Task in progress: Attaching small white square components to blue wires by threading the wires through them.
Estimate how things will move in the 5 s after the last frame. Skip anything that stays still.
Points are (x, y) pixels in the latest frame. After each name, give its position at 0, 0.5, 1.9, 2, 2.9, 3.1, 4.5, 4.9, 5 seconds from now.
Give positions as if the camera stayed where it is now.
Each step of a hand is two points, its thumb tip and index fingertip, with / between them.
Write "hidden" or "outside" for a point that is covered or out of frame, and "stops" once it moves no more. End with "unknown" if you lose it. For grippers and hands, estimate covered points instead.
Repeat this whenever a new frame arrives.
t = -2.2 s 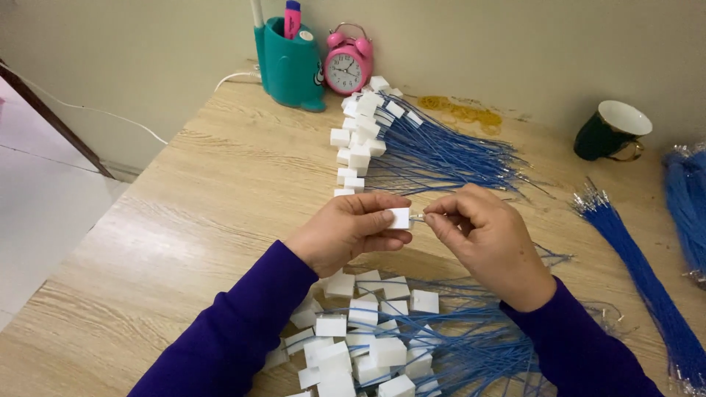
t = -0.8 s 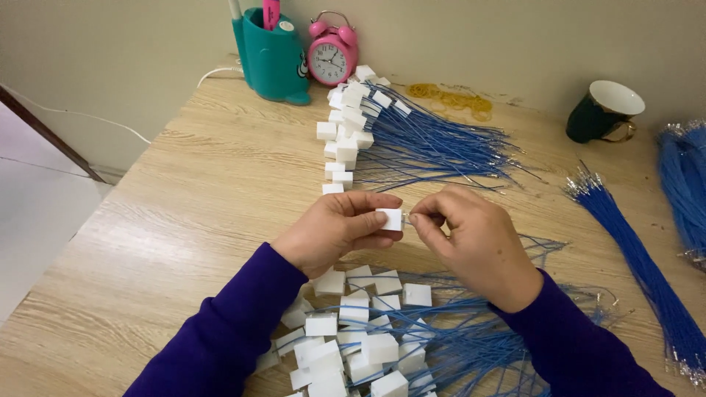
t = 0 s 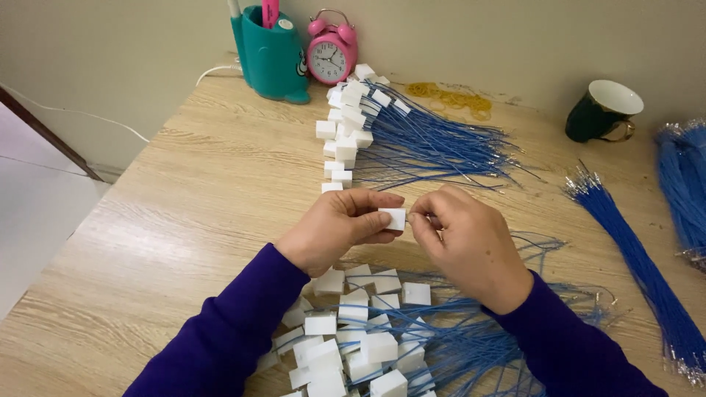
white square connector with blue lead: (393, 218) (388, 215) (363, 117) (362, 83) hidden hidden hidden hidden hidden
blue wire with metal terminal: (409, 217) (407, 213) (430, 146) (440, 113) hidden hidden hidden hidden hidden
white square connector with blue lead: hidden hidden hidden hidden hidden hidden (462, 207) (394, 188) (384, 188)
left hand: (389, 220)/(401, 203) (385, 215)/(397, 199) (356, 116)/(372, 105) (354, 79)/(368, 71) (382, 210)/(395, 196) (372, 213)/(387, 199) (418, 214)/(422, 174) (387, 188)/(398, 169) (379, 187)/(389, 167)
right hand: (412, 215)/(412, 217) (417, 212)/(414, 213) (484, 163)/(470, 172) (506, 136)/(498, 141) (484, 314)/(476, 308) (507, 371)/(506, 371) (477, 227)/(471, 236) (418, 189)/(404, 189) (423, 190)/(407, 187)

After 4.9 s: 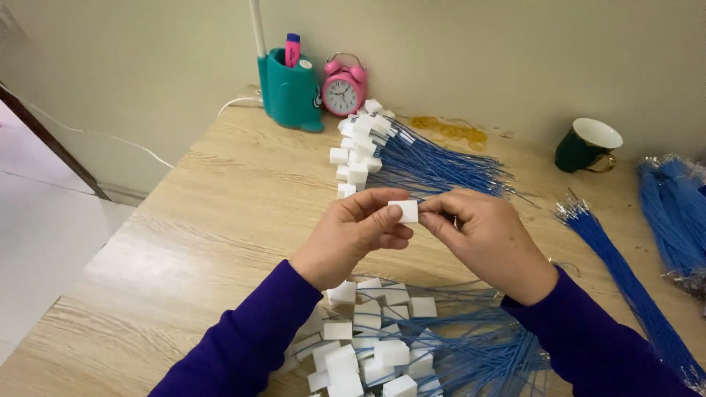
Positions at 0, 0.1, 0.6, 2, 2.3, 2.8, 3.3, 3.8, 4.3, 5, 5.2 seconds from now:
white square connector with blue lead: (404, 211) (394, 211) (372, 201) (362, 210) (362, 212) (368, 217) (374, 218) (394, 208) (397, 210) stops
blue wire with metal terminal: hidden hidden hidden hidden hidden hidden (615, 163) (435, 201) (418, 212) stops
left hand: (398, 211)/(407, 195) (391, 210)/(399, 193) (366, 208)/(369, 191) (354, 215)/(363, 198) (355, 215)/(366, 201) (360, 220)/(370, 205) (372, 221)/(380, 208) (394, 211)/(399, 194) (393, 213)/(402, 197) stops
right hand: (426, 212)/(413, 212) (430, 213)/(416, 210) (484, 203)/(476, 200) (605, 227)/(612, 236) (603, 226)/(613, 237) (599, 229)/(603, 233) (623, 168)/(626, 168) (446, 204)/(438, 197) (425, 217)/(422, 212) stops

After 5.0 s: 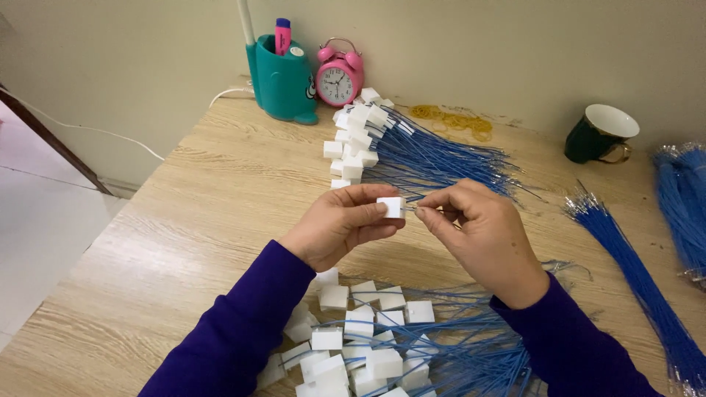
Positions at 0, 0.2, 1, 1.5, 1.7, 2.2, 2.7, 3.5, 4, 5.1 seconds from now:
white square connector with blue lead: (390, 207) (393, 211) (396, 216) (401, 223) (402, 226) (404, 226) (402, 221) (403, 227) (365, 154) hidden
blue wire with metal terminal: (414, 208) (413, 209) (415, 213) (417, 222) (419, 226) (422, 227) (420, 220) (418, 226) (437, 181) hidden
left hand: (387, 210)/(397, 194) (389, 214)/(400, 198) (392, 217)/(404, 201) (399, 224)/(408, 208) (400, 227)/(409, 212) (402, 226)/(412, 210) (399, 222)/(409, 206) (404, 228)/(413, 213) (359, 152)/(370, 141) (396, 231)/(408, 216)
right hand: (425, 211)/(420, 206) (422, 211)/(417, 207) (424, 211)/(416, 208) (415, 225)/(409, 206) (416, 233)/(411, 200) (406, 239)/(415, 210) (421, 220)/(421, 218) (418, 225)/(422, 227) (489, 192)/(475, 206) outside

